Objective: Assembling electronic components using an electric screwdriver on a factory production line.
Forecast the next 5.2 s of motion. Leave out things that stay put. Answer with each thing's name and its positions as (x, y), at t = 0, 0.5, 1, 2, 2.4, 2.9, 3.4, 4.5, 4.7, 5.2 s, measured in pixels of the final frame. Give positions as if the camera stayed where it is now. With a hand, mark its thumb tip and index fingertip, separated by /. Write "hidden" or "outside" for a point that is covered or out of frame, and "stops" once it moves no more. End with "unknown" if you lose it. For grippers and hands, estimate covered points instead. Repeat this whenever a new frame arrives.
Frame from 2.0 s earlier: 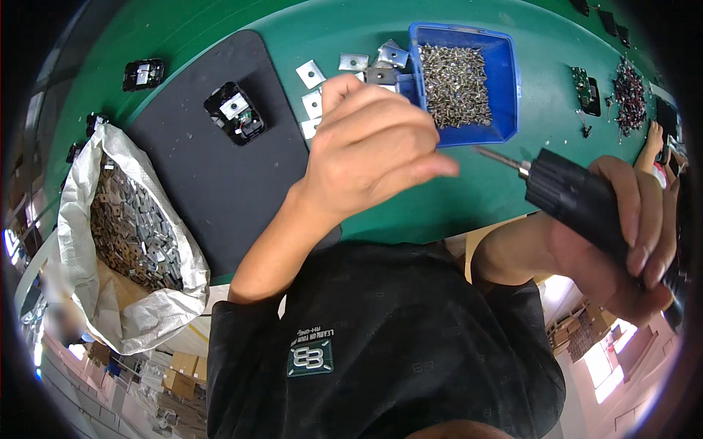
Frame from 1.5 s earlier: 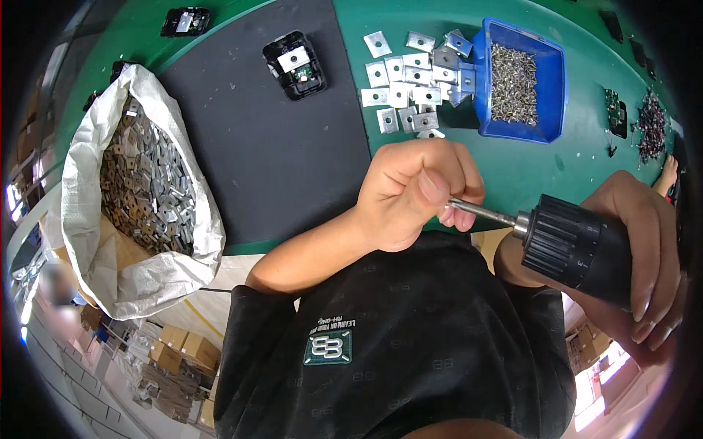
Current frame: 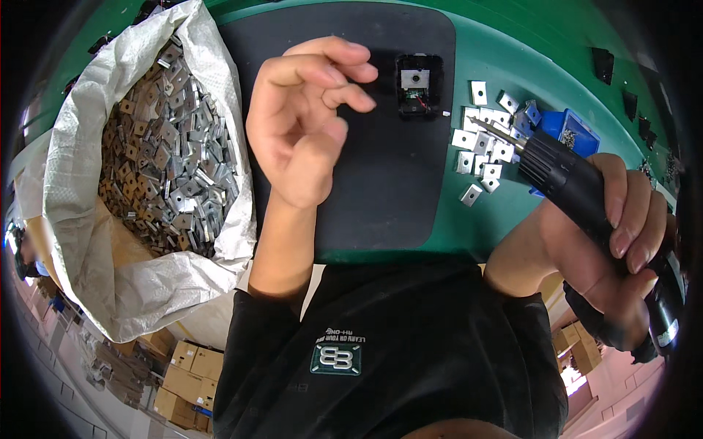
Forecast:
black electric screwdriver: (593, 203) (561, 149) (542, 146) (534, 173) (629, 256) (637, 238) (641, 230) (586, 335) (592, 334) (621, 300)
black plastic housing with circuit board: (418, 87) (425, 91) (426, 94) (426, 92) (507, 83) (512, 46) (514, 13) stops
small silver screw: (472, 119) (425, 80) (403, 81) hidden hidden hidden hidden hidden hidden hidden
left hand: (344, 110)/(336, 61) (417, 126)/(424, 48) (421, 125)/(426, 55) (415, 123)/(433, 53) (485, 102)/(528, 42) (541, 94)/(594, 68) (523, 223)/(553, 203) (485, 320)/(487, 313) (497, 311)/(500, 307) (538, 256)/(549, 257)
right hand: (638, 294)/(633, 274) (611, 188)/(651, 153) (581, 175)/(637, 137) (537, 233)/(617, 190) (631, 289)/(669, 231) (625, 228)/(641, 196) (615, 234)/(632, 185) (544, 360)/(579, 314) (552, 358)/(596, 299) (601, 318)/(623, 257)

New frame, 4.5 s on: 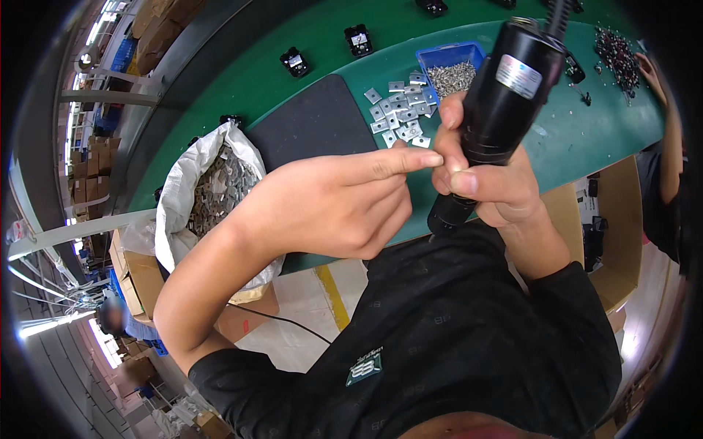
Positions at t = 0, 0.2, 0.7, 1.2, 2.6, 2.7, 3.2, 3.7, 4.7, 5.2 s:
black electric screwdriver: (494, 126) (517, 122) (544, 77) (559, 75) (533, 42) (538, 45) (545, 43) (560, 63) (558, 93) (548, 97)
black plastic housing with circuit board: (432, 5) (432, 5) (432, 5) (432, 5) (432, 5) (432, 5) (432, 5) (380, 23) (327, 124) (331, 130)
square metal plate with hole: hidden hidden hidden (369, 95) (404, 19) (404, 10) (403, 9) (378, 25) (322, 123) (328, 124)
left hand: (375, 191)/(369, 183) (381, 180)/(377, 174) (406, 133)/(411, 125) (369, 121)/(364, 104) (405, 27)/(398, 24) (404, 17)/(397, 15) (403, 14)/(391, 13) (378, 32)/(364, 18) (326, 129)/(312, 120) (328, 131)/(323, 117)
right hand: (459, 186)/(440, 117) (473, 178)/(459, 97) (518, 106)/(492, 58) (573, 71)/(569, 25) (535, 43)/(553, 18) (539, 49)/(559, 22) (549, 50)/(568, 24) (567, 64)/(584, 38) (587, 78)/(592, 53) (595, 91)/(593, 86)

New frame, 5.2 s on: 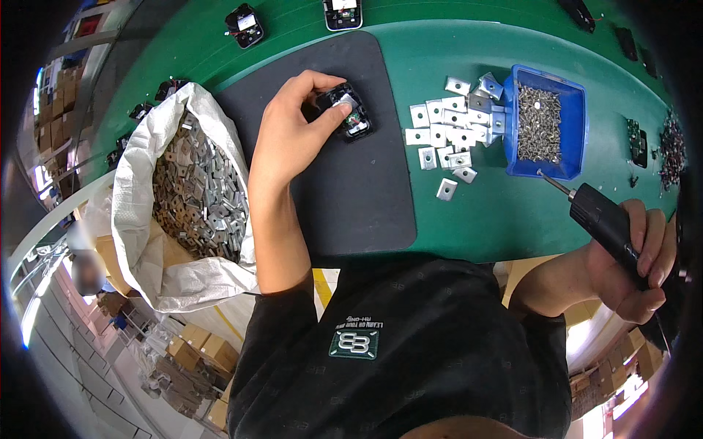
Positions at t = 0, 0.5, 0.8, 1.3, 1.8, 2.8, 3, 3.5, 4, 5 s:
black electric screwdriver: (624, 247) (615, 251) (615, 248) (612, 259) (607, 274) (591, 264) (594, 253) (578, 242) (579, 236) (432, 144)
black plastic housing with circuit board: (346, 111) (342, 110) (339, 111) (347, 111) (347, 111) (347, 111) (347, 111) (347, 111) (347, 111) (380, 124)
square metal plate with hole: (344, 104) (343, 106) (343, 105) (347, 106) (347, 106) (347, 106) (347, 106) (347, 106) (360, 110) (384, 119)
small silver screw: (542, 173) (539, 180) (540, 181) (529, 192) (516, 213) (487, 204) (483, 199) (455, 179) (458, 168) (339, 115)
left hand: (340, 110)/(335, 87) (336, 115)/(330, 84) (337, 110)/(333, 86) (492, 204)/(499, 165) (500, 216)/(510, 198) (474, 205)/(486, 191) (472, 203)/(483, 187) (458, 187)/(464, 163) (389, 182)/(333, 79) (386, 155)/(380, 91)
right hand: (651, 313)/(656, 283) (646, 318)/(645, 298) (646, 317)/(645, 298) (642, 356)/(652, 324) (633, 368)/(640, 343) (624, 360)/(630, 335) (630, 355)/(635, 322) (615, 363)/(635, 314) (600, 364)/(631, 315) (458, 204)/(496, 114)

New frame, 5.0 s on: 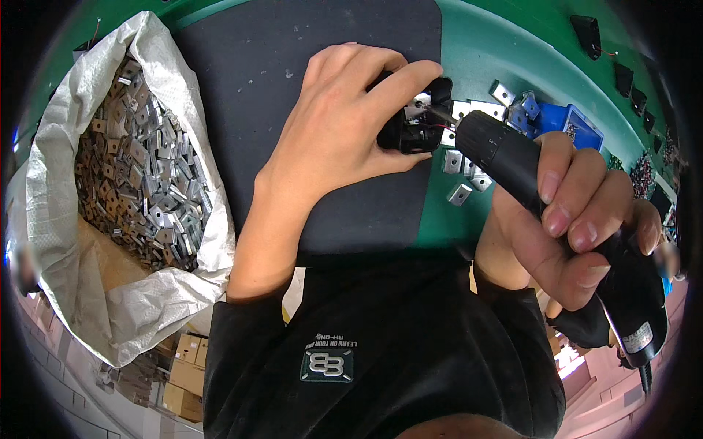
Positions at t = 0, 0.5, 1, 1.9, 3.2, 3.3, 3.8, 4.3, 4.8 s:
black electric screwdriver: (566, 214) (564, 215) (545, 221) (634, 293) (630, 262) (631, 260) (634, 257) (631, 257) (629, 256)
black plastic housing with circuit board: (417, 113) (420, 113) (417, 113) (456, 7) outside stops
black plastic housing with circuit board: hidden hidden hidden hidden (561, 14) (561, 14) (561, 14) (564, 10) (406, 91)
square metal plate with hole: (417, 105) (420, 104) (416, 106) (502, 9) outside stops
square metal plate with hole: hidden hidden hidden (520, 99) (539, 45) (546, 35) (570, 13) (568, 5) (407, 80)
left hand: (404, 146)/(433, 74) (406, 146)/(439, 74) (399, 146)/(439, 79) (492, 54)/outside (523, 49)/(518, 35) (531, 39)/(522, 24) (560, 14)/outside outside (391, 81)/(406, 51)
right hand: (587, 293)/(646, 253) (577, 287)/(642, 263) (521, 304)/(591, 292) unknown

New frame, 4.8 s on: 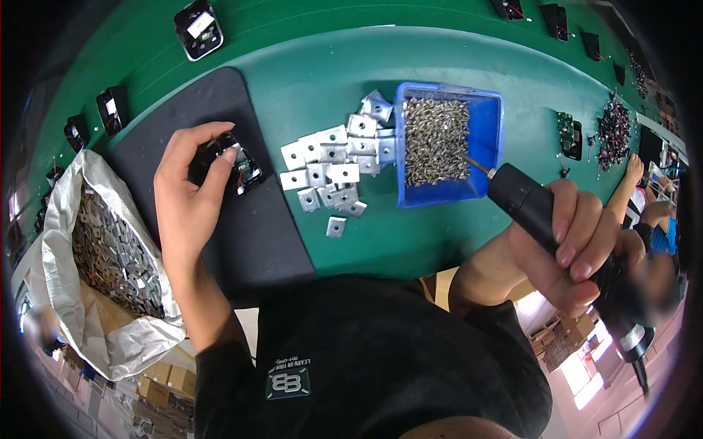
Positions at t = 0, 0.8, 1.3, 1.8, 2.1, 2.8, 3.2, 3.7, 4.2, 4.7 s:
black electric screwdriver: (571, 247) (553, 311) (537, 304) (483, 282) (322, 259) (236, 238) (245, 284) (522, 353) (514, 412) (530, 390)
black plastic housing with circuit board: (233, 162) (231, 164) (231, 164) (231, 164) (262, 168) (258, 169) (259, 164) (255, 146) (252, 129) (244, 141)
square metal plate with hole: (231, 153) (232, 155) (232, 155) (232, 155) (260, 158) (259, 162) (260, 156) (251, 137) (250, 120) (244, 130)
small silver screw: (467, 158) (421, 227) (391, 226) (332, 203) (228, 189) hidden hidden hidden hidden hidden
left hand: (228, 155)/(230, 126) (413, 223)/(423, 207) (387, 222)/(396, 201) (269, 204)/(220, 138) (264, 197)/(246, 134) (269, 199)/(253, 135) (272, 188)/(254, 130) (269, 165)/(234, 108) (269, 147)/(234, 88) (263, 159)/(230, 99)
right hand: (585, 316)/(641, 270) (561, 394)/(607, 366) (543, 396)/(605, 358) (500, 397)/(585, 343) (342, 399)/(384, 370) (236, 314)/(224, 296) (282, 360)/(206, 402) (533, 383)/(615, 358) (517, 430)/(564, 426) (533, 414)/(599, 391)

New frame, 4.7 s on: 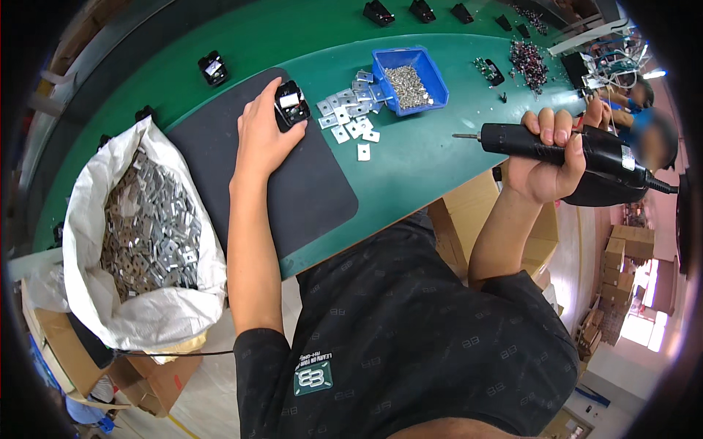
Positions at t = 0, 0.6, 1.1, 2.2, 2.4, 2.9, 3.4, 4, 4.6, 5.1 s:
black electric screwdriver: (562, 148) (482, 61) (475, 67) (478, 57) (476, 56) (494, 52) (495, 45) (493, 50) (489, 67) (503, 73)
black plastic housing with circuit board: (290, 106) (278, 54) (258, 50) stops
black plastic housing with circuit board: (378, 12) (378, 12) (378, 12) (378, 12) (378, 12) (378, 12) (378, 12) (336, 38) (321, 61) (321, 61)
square metal plate with hole: (289, 101) (279, 48) (258, 49) stops
square metal plate with hole: hidden (325, 114) (325, 114) (310, 106) (309, 111) (325, 72) (356, 15) (335, 37) (317, 78) (317, 78)
left hand: (301, 125)/(281, 81) (291, 65)/(270, 35) (323, 124)/(316, 104) (308, 115)/(306, 106) (303, 119)/(299, 105) (327, 76)/(316, 71) (350, 17)/(342, 11) (330, 38)/(325, 31) (361, 93)/(354, 64) (415, 110)/(415, 91)
right hand: (579, 145)/(592, 98) (471, 53)/(487, 27) (479, 60)/(485, 32) (477, 56)/(484, 24) (469, 53)/(476, 24) (515, 58)/(515, 27) (511, 54)/(511, 28) (512, 54)/(513, 27) (535, 65)/(522, 32) (550, 72)/(537, 38)

